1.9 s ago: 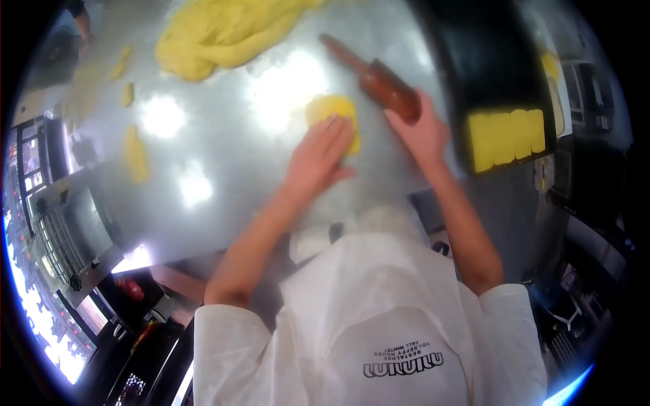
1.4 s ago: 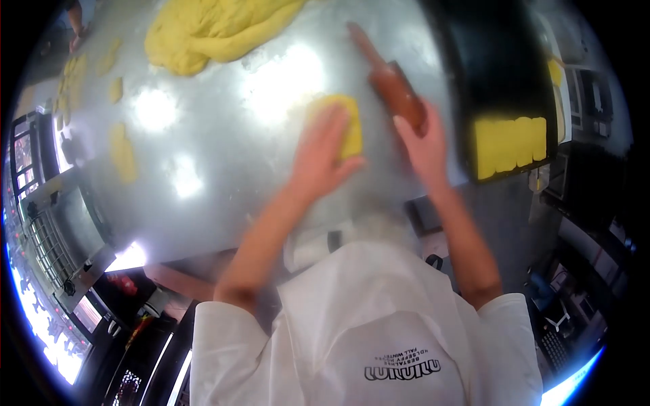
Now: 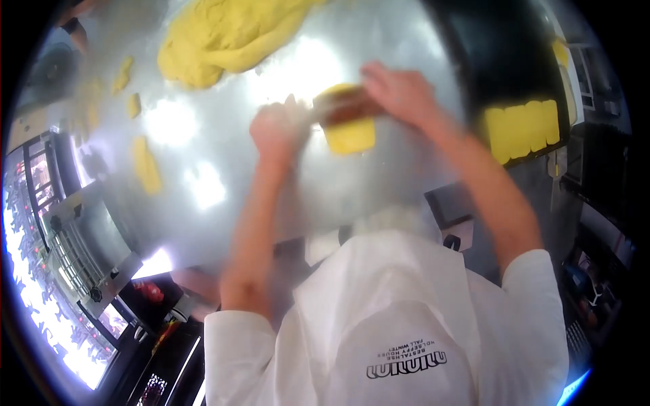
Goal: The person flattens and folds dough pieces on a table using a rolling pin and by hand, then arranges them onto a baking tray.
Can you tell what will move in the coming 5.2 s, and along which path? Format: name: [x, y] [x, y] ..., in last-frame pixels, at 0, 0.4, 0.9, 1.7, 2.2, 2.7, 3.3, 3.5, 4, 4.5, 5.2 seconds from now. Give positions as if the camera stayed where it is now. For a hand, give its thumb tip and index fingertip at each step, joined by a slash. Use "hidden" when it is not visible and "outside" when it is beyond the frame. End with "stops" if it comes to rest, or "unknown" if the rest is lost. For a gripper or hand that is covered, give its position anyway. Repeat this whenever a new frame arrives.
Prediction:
wooden rolling pin: [350, 107] [362, 143] [364, 141] [412, 66] stops
flat yellow dough piece: [345, 122] [345, 122] [345, 122] [346, 120] [345, 125] [345, 125] [345, 124] [343, 126] [339, 131] [363, 133] [508, 115]
left hand: [299, 99]/[292, 117] [307, 142]/[303, 158] [306, 144]/[304, 161] [362, 143]/[338, 112] [335, 163]/[312, 143] [337, 174]/[327, 154] [355, 179]/[351, 156] [346, 181]/[344, 159] [315, 132]/[305, 111] [350, 124]/[340, 120] [475, 71]/[470, 82]
right hand: [365, 94]/[370, 76] [377, 144]/[377, 111] [375, 147]/[377, 107] [365, 89]/[355, 82] [331, 84]/[328, 85] [366, 129]/[376, 117] [369, 149]/[380, 133] [364, 131]/[378, 126] [376, 112]/[368, 117] [406, 138]/[397, 141] [538, 117]/[522, 100]

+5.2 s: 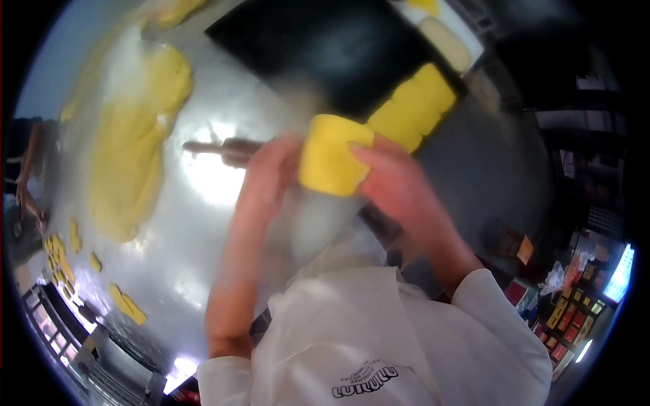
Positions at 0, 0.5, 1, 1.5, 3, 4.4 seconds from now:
flat yellow dough piece: [335, 155] [343, 102] [336, 108] [336, 109] [334, 103] [325, 108]
left hand: [285, 134]/[299, 137] [326, 77]/[322, 77] [326, 85]/[316, 82] [321, 84]/[313, 80] [340, 126]/[320, 101] [299, 203]/[298, 189]
right hand: [357, 142]/[337, 133] [358, 109]/[360, 118] [357, 115]/[365, 121] [359, 116]/[368, 113] [331, 78]/[336, 69] [335, 133]/[341, 122]

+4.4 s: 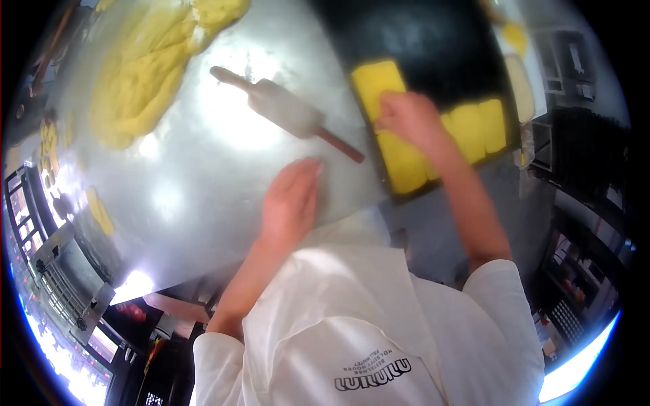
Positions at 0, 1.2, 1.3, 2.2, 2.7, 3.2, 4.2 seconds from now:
wooden rolling pin: [284, 109] [276, 112] [294, 111] [272, 112] [224, 167] [252, 147] [250, 114]
flat yellow dough piece: [94, 200] [98, 197] [104, 192] [170, 182] [176, 180] [179, 188] [213, 142]
left hand: [312, 181]/[318, 168] [103, 218]/[102, 219] [108, 211]/[108, 213] [182, 185]/[179, 174] [171, 173]/[158, 160] [177, 182]/[168, 178] [171, 171]/[160, 160]
right hand: [379, 122]/[390, 115] [282, 143]/[275, 112] [296, 144]/[304, 110] [265, 142]/[292, 107] [215, 196]/[232, 176] [247, 176]/[266, 141] [254, 125]/[265, 108]

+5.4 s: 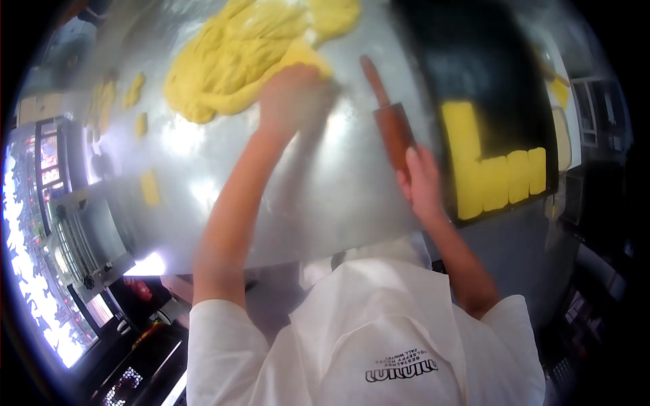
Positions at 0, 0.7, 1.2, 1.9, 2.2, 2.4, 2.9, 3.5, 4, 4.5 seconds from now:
wooden rolling pin: [396, 137] [359, 142] [352, 160] [344, 158] [321, 141] [333, 169] [335, 162] [393, 122] stops
flat yellow dough piece: [305, 63] [324, 158] stops
left hand: [309, 86]/[313, 77] [291, 145]/[283, 125] [306, 161]/[290, 142] [268, 160]/[265, 150] [281, 132]/[274, 150] [288, 166]/[284, 181] [294, 156]/[282, 146] [363, 199]/[353, 156] [361, 205]/[346, 165] [361, 195]/[338, 153]
right hand: [411, 148]/[404, 148] [360, 164]/[372, 146] [355, 183]/[368, 166] [364, 175]/[364, 135] [335, 128]/[340, 105] [345, 170]/[345, 134] [352, 154]/[366, 121] [401, 139]/[420, 126] [400, 143]/[422, 131] [397, 142]/[417, 128]

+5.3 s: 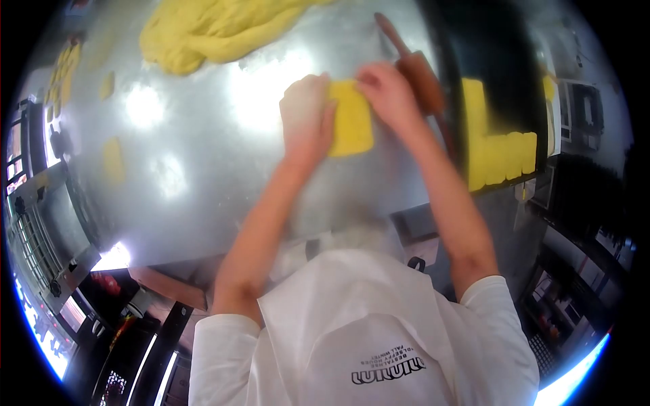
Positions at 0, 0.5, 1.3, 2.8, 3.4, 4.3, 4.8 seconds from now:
flat yellow dough piece: [348, 118] [349, 116] [346, 114] [334, 118] [333, 119] [375, 141] [504, 115]
left hand: [330, 103]/[327, 77] [335, 102]/[333, 81] [364, 135]/[350, 95] [336, 156]/[306, 112] [300, 146]/[287, 116] [369, 132]/[364, 121] [513, 92]/[505, 83]
right hand: [359, 85]/[360, 78] [360, 85]/[365, 79] [375, 92]/[377, 77] [328, 108]/[342, 70] [318, 114]/[332, 75] [405, 150]/[412, 125] [509, 129]/[500, 127]

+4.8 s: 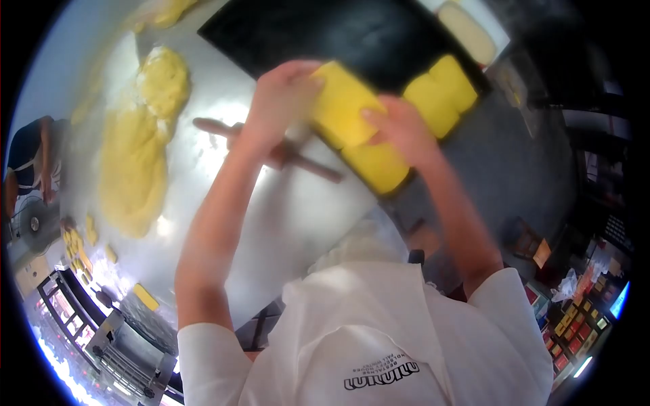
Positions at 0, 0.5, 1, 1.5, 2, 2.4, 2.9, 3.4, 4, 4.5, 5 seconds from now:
wooden rolling pin: [266, 148] [266, 148] [266, 148] [266, 148] [266, 148] [266, 148] [266, 148] [266, 148] [246, 179] [228, 167] [230, 165]
flat yellow dough piece: [345, 104] [370, 80] [373, 81] [370, 75] [369, 75] [364, 80] [361, 82] [372, 87] [372, 87] hidden hidden
flat yellow dough piece: [146, 296] [146, 296] [146, 296] [146, 296] [146, 296] [146, 296] [146, 296] [146, 296] [146, 296] [154, 284] [139, 293]
left hand: [321, 80]/[318, 71] [358, 56]/[356, 53] [354, 57]/[349, 49] [378, 110]/[365, 75] [370, 121]/[363, 85] [377, 138]/[375, 107] [370, 135]/[373, 110] [301, 179]/[298, 154] [190, 289]/[174, 287] [155, 299]/[156, 304] [138, 299]/[139, 302]
right hand: [363, 112]/[359, 114] [385, 84]/[384, 89] [394, 89]/[403, 89] [380, 50]/[375, 54] [386, 41]/[383, 42] [398, 74]/[392, 65] [389, 70]/[383, 66] [361, 39]/[354, 31] [246, 197]/[212, 182] [220, 192]/[215, 165] [219, 184]/[211, 161]

